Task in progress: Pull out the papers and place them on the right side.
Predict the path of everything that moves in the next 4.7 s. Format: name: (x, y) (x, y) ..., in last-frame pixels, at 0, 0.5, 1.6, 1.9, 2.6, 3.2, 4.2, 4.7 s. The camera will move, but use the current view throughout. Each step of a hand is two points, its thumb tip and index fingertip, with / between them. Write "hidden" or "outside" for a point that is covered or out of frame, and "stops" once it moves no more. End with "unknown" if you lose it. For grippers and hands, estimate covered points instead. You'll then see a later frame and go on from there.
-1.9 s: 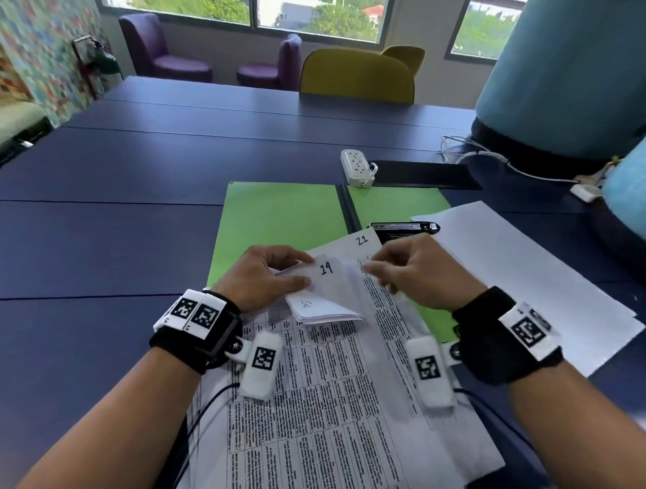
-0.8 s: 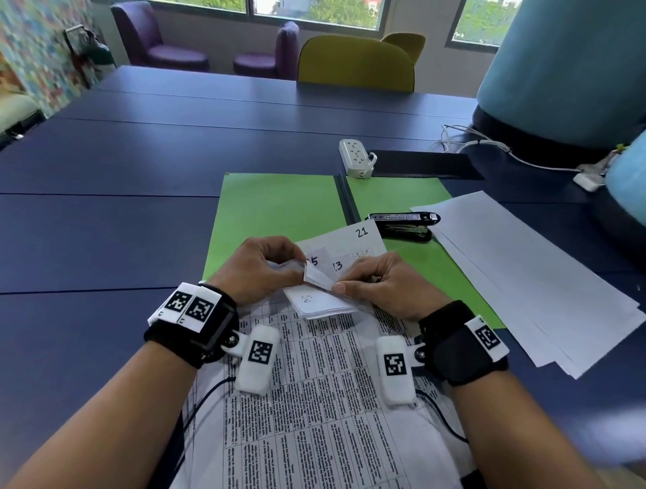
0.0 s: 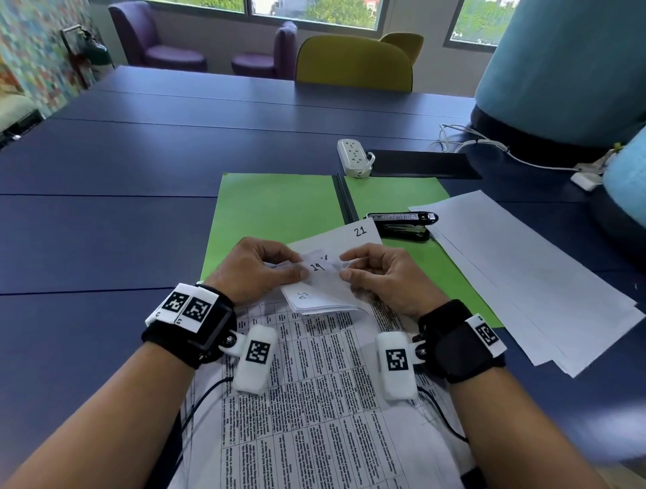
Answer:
paper sheet numbered 6: hidden (325, 270) (323, 269) (343, 273) (396, 284) (472, 166) (546, 252) (524, 273)
left hand: (308, 273)/(304, 268) (305, 274)/(305, 264) (299, 272)/(296, 282) (292, 272)/(294, 276) (291, 270)/(278, 281) (306, 246)/(291, 276) (305, 254)/(291, 277) (302, 253)/(273, 284)
right hand: (342, 274)/(341, 262) (341, 276)/(340, 264) (334, 274)/(337, 280) (356, 249)/(364, 262) (417, 236)/(421, 255) (517, 98)/(511, 122) (447, 216)/(444, 221) (360, 244)/(367, 273)

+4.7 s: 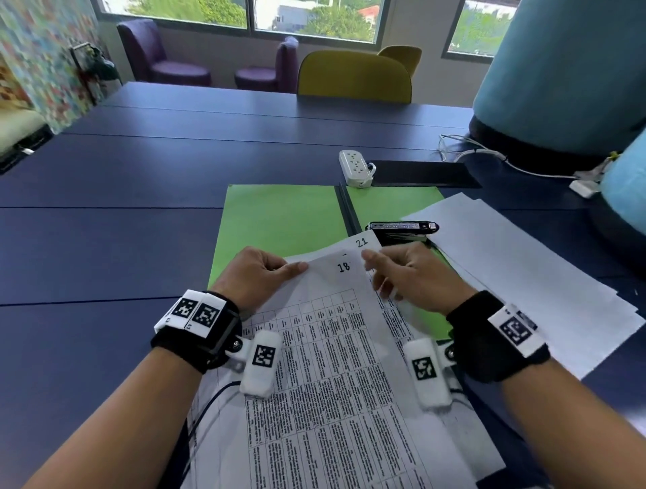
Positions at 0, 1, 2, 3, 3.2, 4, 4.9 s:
left hand: (307, 262)/(278, 292) (306, 259)/(298, 282) (307, 280)/(311, 274) (313, 269)/(309, 285) (313, 283)/(312, 270) (312, 272)/(316, 270) (308, 260)/(304, 287)
right hand: (363, 253)/(370, 281) (357, 292)/(356, 302) (354, 295)/(355, 295) (353, 292)/(353, 298) (353, 298)/(352, 292) (348, 307)/(347, 306) (351, 306)/(344, 289)

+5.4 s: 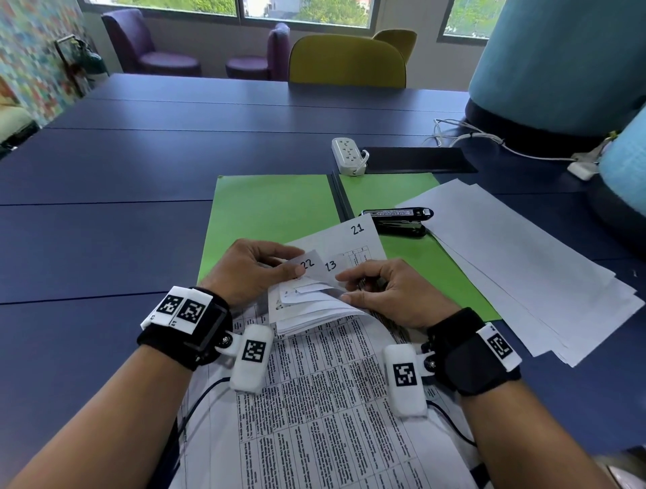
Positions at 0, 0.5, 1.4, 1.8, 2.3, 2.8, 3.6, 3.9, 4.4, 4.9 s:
left hand: (308, 270)/(305, 255) (304, 270)/(302, 266) (306, 272)/(302, 253) (292, 236)/(292, 279) (307, 265)/(306, 265) (299, 259)/(305, 258) (304, 276)/(309, 269) (303, 257)/(302, 281) (305, 273)/(308, 264) (305, 269)/(305, 277)
right hand: (341, 298)/(337, 279) (341, 298)/(337, 279) (341, 299)/(337, 278) (345, 284)/(347, 254) (340, 289)/(340, 285) (345, 275)/(345, 261) (345, 283)/(346, 269) (357, 260)/(347, 270) (346, 286)/(347, 255) (351, 274)/(347, 258)

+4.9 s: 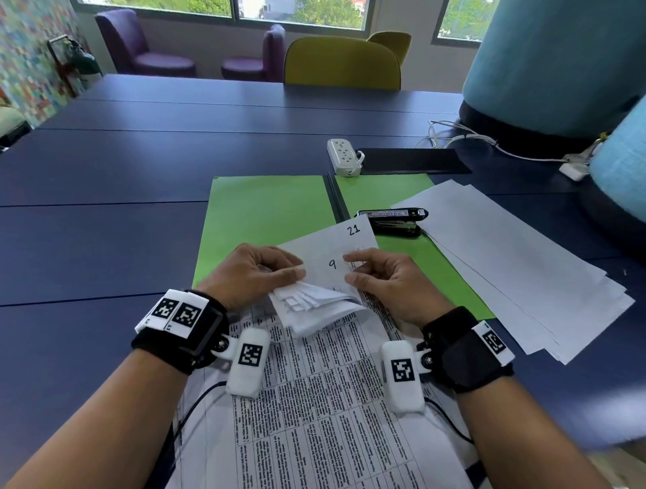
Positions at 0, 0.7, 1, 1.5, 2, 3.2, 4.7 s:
left hand: (301, 269)/(301, 278) (302, 267)/(292, 284) (300, 272)/(298, 285) (299, 272)/(310, 263) stops
right hand: (347, 274)/(343, 259) (346, 270)/(351, 294) (339, 288)/(340, 289) (343, 286)/(344, 260) (343, 284)/(343, 264) (348, 285)/(348, 271) (352, 268)/(355, 272)

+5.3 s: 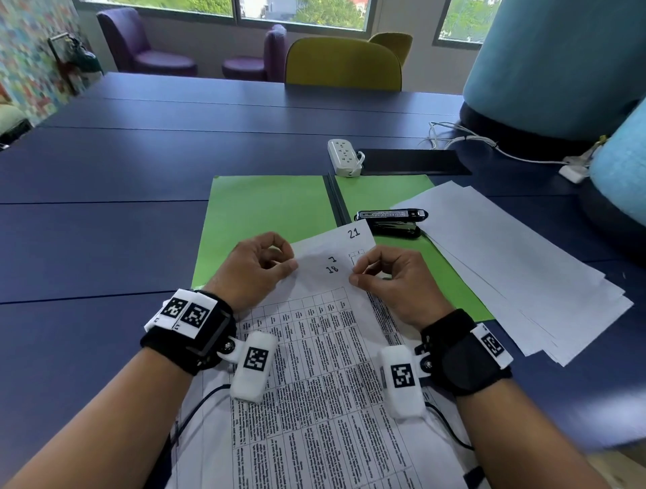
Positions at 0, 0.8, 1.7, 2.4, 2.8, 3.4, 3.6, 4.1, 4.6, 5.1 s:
paper sheet numbered 7: (331, 259) (333, 268) (337, 269) (351, 285) (353, 280) (565, 141) (517, 233) (533, 263) (536, 272) (536, 272)
stack of numbered printed papers: (316, 372) (316, 371) (319, 366) (323, 370) (324, 371) (327, 361) (328, 364) (325, 364) stops
left hand: (296, 262)/(292, 260) (302, 278)/(314, 257) (307, 273)/(300, 279) (303, 273)/(294, 279) (302, 276)/(293, 280) (289, 264)/(291, 259) (290, 265)/(295, 260) (293, 268)/(305, 249) (299, 268)/(308, 250) (300, 276)/(306, 256)
right hand: (350, 280)/(358, 277) (350, 274)/(352, 258) (342, 271)/(350, 278) (421, 266)/(425, 278) (393, 294)/(402, 310) (594, 46)/(585, 60) (470, 203)/(468, 203) (420, 238)/(427, 246) (344, 284)/(352, 278) (345, 279)/(351, 284)

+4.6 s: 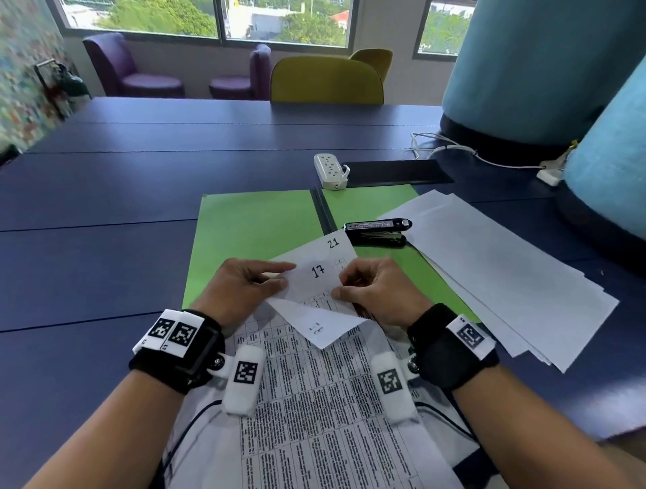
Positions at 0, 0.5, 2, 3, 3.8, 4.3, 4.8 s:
left hand: (288, 282)/(295, 265) (290, 290)/(294, 270) (285, 276)/(292, 287) (295, 290)/(295, 290) (297, 292)/(298, 288) (303, 287)/(299, 268) (300, 279)/(301, 276)
right hand: (332, 297)/(340, 290) (333, 292)/(340, 296) (333, 290)/(331, 292) (328, 305)/(331, 299) (326, 300)/(330, 299) (329, 305)/(334, 288) (331, 307)/(325, 304)

